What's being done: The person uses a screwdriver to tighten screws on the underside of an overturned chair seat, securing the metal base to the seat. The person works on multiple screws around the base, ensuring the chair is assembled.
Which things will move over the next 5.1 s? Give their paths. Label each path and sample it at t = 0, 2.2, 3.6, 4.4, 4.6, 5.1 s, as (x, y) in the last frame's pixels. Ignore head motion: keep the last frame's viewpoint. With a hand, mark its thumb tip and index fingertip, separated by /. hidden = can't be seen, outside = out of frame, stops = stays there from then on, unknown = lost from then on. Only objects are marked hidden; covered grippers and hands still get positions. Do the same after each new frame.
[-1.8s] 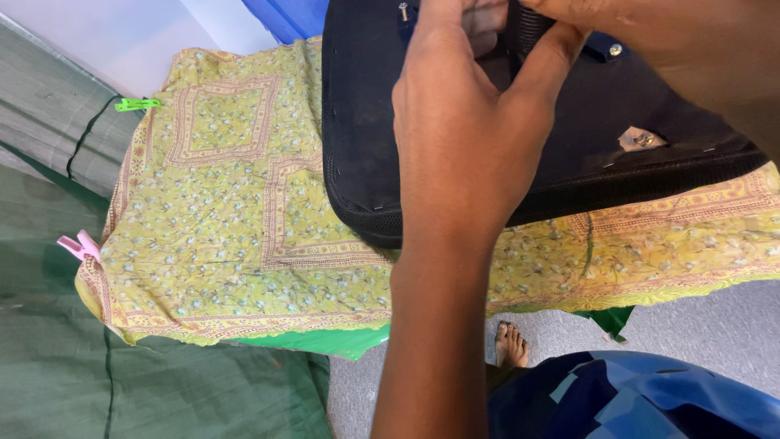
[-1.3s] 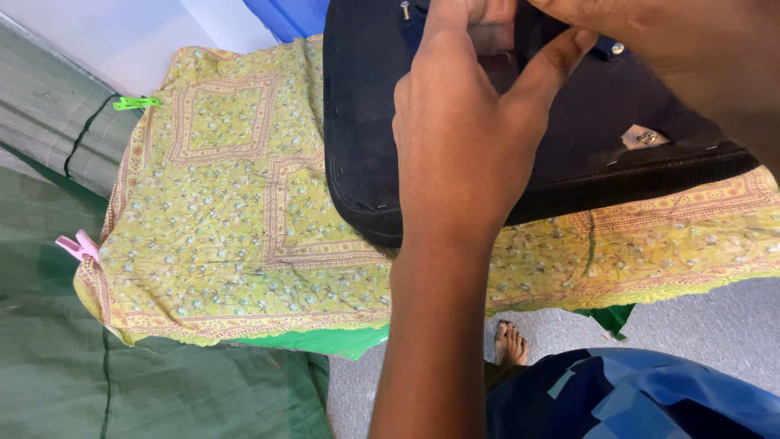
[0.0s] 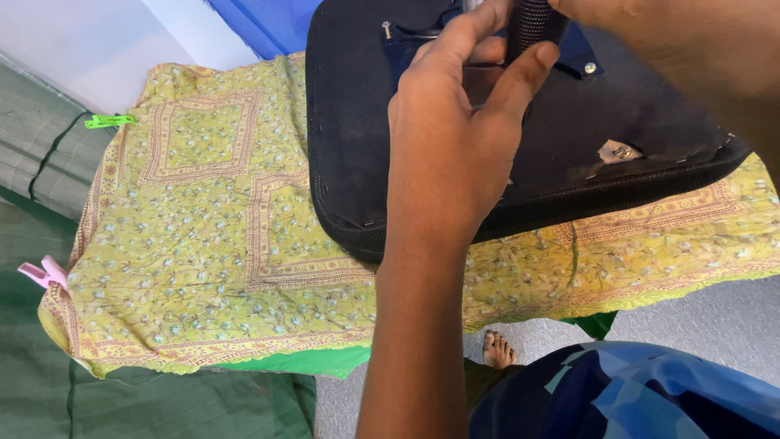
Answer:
black-handled screwdriver: (530, 34) (514, 45) (519, 41) (527, 55) (523, 45) (525, 47)
left hand: (559, 39)/(511, 2) (554, 34)/(508, 30) (553, 42)/(523, 27) (571, 55)/(502, 34) (563, 50)/outside (566, 40)/outside

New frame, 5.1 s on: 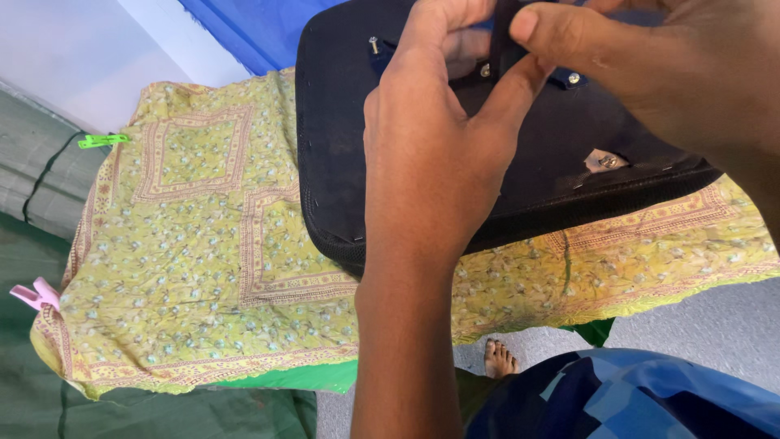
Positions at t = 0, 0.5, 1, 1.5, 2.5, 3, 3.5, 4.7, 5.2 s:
black-handled screwdriver: (506, 59) (509, 65) (509, 56) (501, 76) (512, 81) (516, 70) (512, 101) (511, 98) (502, 99)
left hand: (545, 53)/(498, 3) (542, 52)/outside (542, 57)/(506, 16) (548, 68)/(499, 30) (556, 78)/(509, 31) (555, 69)/(515, 27) (551, 130)/(521, 106) (532, 143)/(506, 121) (528, 150)/(494, 141)
right hand: (528, 25)/(531, 35) (529, 32)/(536, 33) (535, 18)/(546, 65) (518, 46)/(516, 16) (531, 47)/(538, 13) (545, 42)/(540, 7) (534, 81)/(526, 13) (520, 84)/(515, 21) (514, 61)/outside

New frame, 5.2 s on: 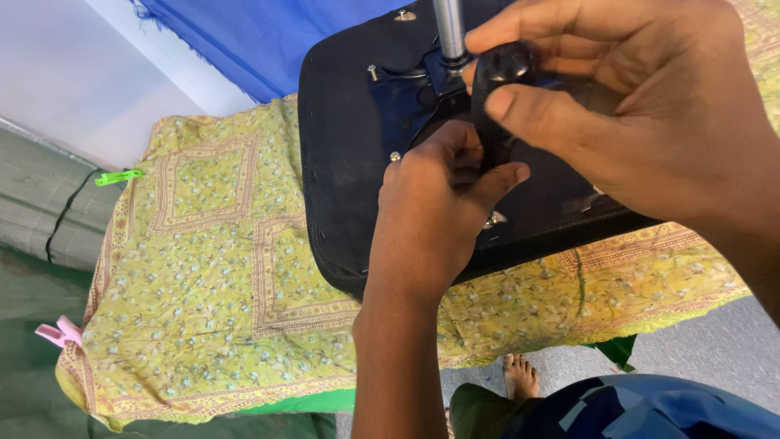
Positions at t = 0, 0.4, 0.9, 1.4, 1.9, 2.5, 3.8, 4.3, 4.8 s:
left hand: (525, 173)/(491, 165) (533, 164)/(496, 163) (530, 162)/(500, 157) (537, 162)/(497, 169) (518, 191)/(489, 175) (487, 224)/(482, 209) (493, 165)/(480, 133) (513, 140)/(461, 137) (524, 139)/(466, 121)
right hand: (500, 98)/(484, 41) (503, 93)/(490, 26) (510, 100)/(497, 35) (502, 105)/(494, 31) (503, 112)/(490, 27) (499, 114)/(482, 51) (487, 82)/(481, 50) (479, 86)/(479, 51) (470, 91)/(465, 62)

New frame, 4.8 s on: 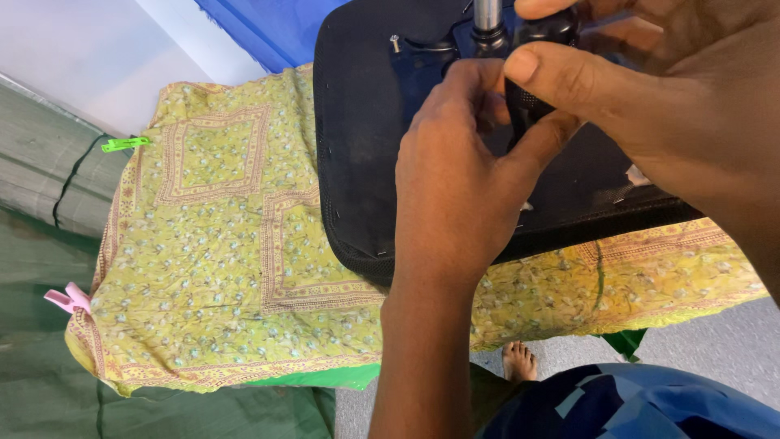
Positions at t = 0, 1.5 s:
black-handled screwdriver: (529, 107) (647, 58)
left hand: (574, 119)/(509, 97) (510, 208)/(500, 200)
right hand: (526, 59)/(525, 24) outside

